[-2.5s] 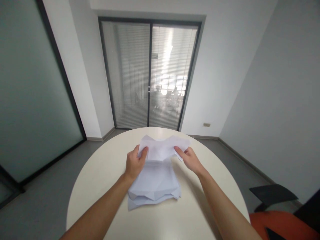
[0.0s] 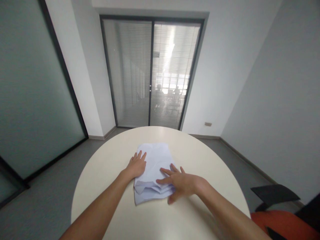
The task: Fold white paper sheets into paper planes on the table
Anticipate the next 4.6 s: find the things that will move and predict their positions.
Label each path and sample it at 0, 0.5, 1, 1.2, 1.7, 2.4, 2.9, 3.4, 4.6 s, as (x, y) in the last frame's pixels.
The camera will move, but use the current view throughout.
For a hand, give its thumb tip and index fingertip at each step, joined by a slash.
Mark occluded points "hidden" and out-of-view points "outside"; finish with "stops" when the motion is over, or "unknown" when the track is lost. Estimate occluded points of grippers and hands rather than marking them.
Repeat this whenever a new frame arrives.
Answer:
creased white paper sheet: (154, 165) (155, 157) (143, 149) (134, 147) (126, 145) (122, 145) stops
stack of white paper sheets: (154, 178) (155, 163) (144, 154) (134, 152) (125, 148) (122, 146) stops
left hand: (145, 162)/(145, 154) (163, 187)/(160, 169) (149, 158)/(142, 158) (153, 156)/(146, 149) (141, 152)/(137, 148) (159, 157)/(157, 150) unknown
right hand: (169, 208)/(156, 183) (168, 182)/(161, 173) (152, 173)/(145, 165) (139, 176)/(137, 167) (171, 155)/(170, 151) unknown

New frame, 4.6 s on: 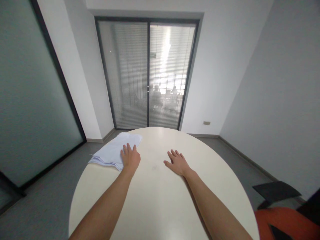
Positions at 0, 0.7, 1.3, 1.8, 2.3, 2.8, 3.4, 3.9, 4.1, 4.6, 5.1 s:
creased white paper sheet: (117, 148) (119, 148) (152, 153) (163, 160) (169, 168) (170, 168) (169, 167) (168, 170) (166, 169) (164, 165) (165, 163)
left hand: (137, 153)/(134, 146) (132, 151)/(134, 152) (162, 164)/(163, 165) (157, 164)/(156, 155) (166, 170)/(163, 158) (165, 170)/(162, 159) (162, 164)/(159, 157) (158, 161)/(160, 155) (158, 161)/(159, 154) (156, 159)/(155, 152) (160, 161)/(157, 153)

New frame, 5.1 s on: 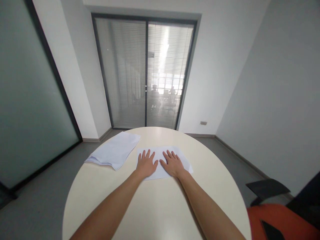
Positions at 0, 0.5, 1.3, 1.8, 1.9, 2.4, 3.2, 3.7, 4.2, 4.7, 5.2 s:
creased white paper sheet: (162, 162) (161, 162) (162, 162) (161, 162) (161, 162) (163, 160) (172, 140) (160, 152) (169, 176) (170, 177) (165, 168)
left hand: (157, 161)/(154, 153) (156, 160)/(154, 152) (154, 159)/(150, 152) (154, 159)/(149, 152) (154, 160)/(149, 152) (154, 159)/(149, 152) (149, 150)/(148, 144) (152, 153)/(152, 145) (158, 174)/(161, 168) (164, 173)/(165, 163) (159, 166)/(158, 157)
right hand: (161, 160)/(164, 152) (163, 156)/(165, 149) (169, 155)/(176, 149) (162, 157)/(168, 151) (165, 156)/(170, 150) (179, 153)/(184, 150) (185, 145)/(182, 142) (164, 166)/(160, 165) (163, 167)/(159, 156) (170, 159)/(169, 152) (162, 164)/(159, 156)

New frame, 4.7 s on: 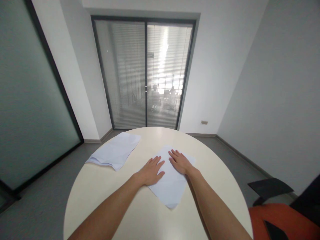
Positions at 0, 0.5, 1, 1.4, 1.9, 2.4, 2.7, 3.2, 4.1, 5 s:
creased white paper sheet: (170, 176) (165, 167) (158, 158) (159, 157) (160, 154) (161, 151) stops
left hand: (163, 172)/(164, 162) (159, 165)/(158, 157) (154, 160)/(152, 153) (154, 163)/(153, 155) (154, 163)/(154, 155) (157, 170)/(157, 163) (152, 168)/(154, 164) (149, 156)/(147, 161) (147, 154)/(144, 157) (148, 153)/(146, 155)
right hand: (170, 158)/(169, 152) (161, 164)/(159, 155) (161, 165)/(158, 157) (164, 165)/(162, 157) (162, 172)/(160, 161) (163, 171)/(161, 161) (166, 164)/(164, 162) (174, 163)/(173, 162) (176, 153)/(176, 156) (176, 152)/(178, 156)

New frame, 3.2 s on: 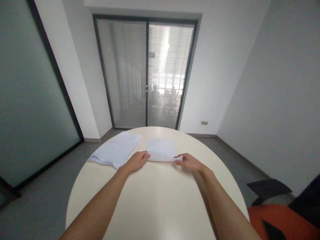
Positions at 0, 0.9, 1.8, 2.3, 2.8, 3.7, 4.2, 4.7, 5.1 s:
creased white paper sheet: (162, 151) (163, 151) (164, 150) (161, 148) (161, 150) (160, 152) (160, 155) (160, 155) (162, 159)
left hand: (150, 155)/(148, 161) (148, 153)/(145, 157) (150, 153)/(147, 155) (147, 152)/(143, 155) (146, 152)/(144, 154) (146, 154)/(144, 154) (145, 156)/(143, 148) (156, 162)/(156, 152) (158, 167)/(159, 159)
right hand: (175, 163)/(173, 162) (177, 153)/(177, 156) (177, 152)/(179, 156) (176, 154)/(177, 155) (175, 155)/(176, 154) (174, 156)/(174, 153) (173, 157)/(173, 154) (173, 157)/(173, 154) (171, 155)/(170, 149)

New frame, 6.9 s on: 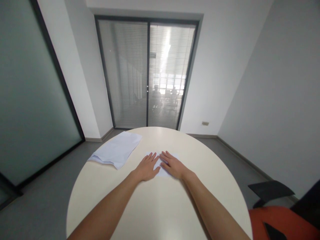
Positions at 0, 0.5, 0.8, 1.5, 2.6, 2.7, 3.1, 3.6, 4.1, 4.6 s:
creased white paper sheet: (160, 164) (158, 164) (159, 164) (161, 163) (159, 161) (159, 160) (160, 158) (159, 157) stops
left hand: (160, 167)/(158, 156) (151, 162)/(151, 154) (153, 159)/(154, 150) (160, 166)/(157, 156) (159, 163)/(155, 154) (157, 161)/(155, 153) (159, 164)/(157, 156) (156, 161)/(158, 158) (158, 163)/(159, 160) (160, 166)/(158, 159)
right hand: (162, 164)/(161, 155) (162, 166)/(163, 155) (161, 165)/(163, 155) (165, 161)/(164, 153) (162, 166)/(162, 155) (161, 167)/(162, 155) (161, 166)/(164, 154) (165, 164)/(161, 157) (169, 166)/(166, 161) (165, 173)/(163, 160)

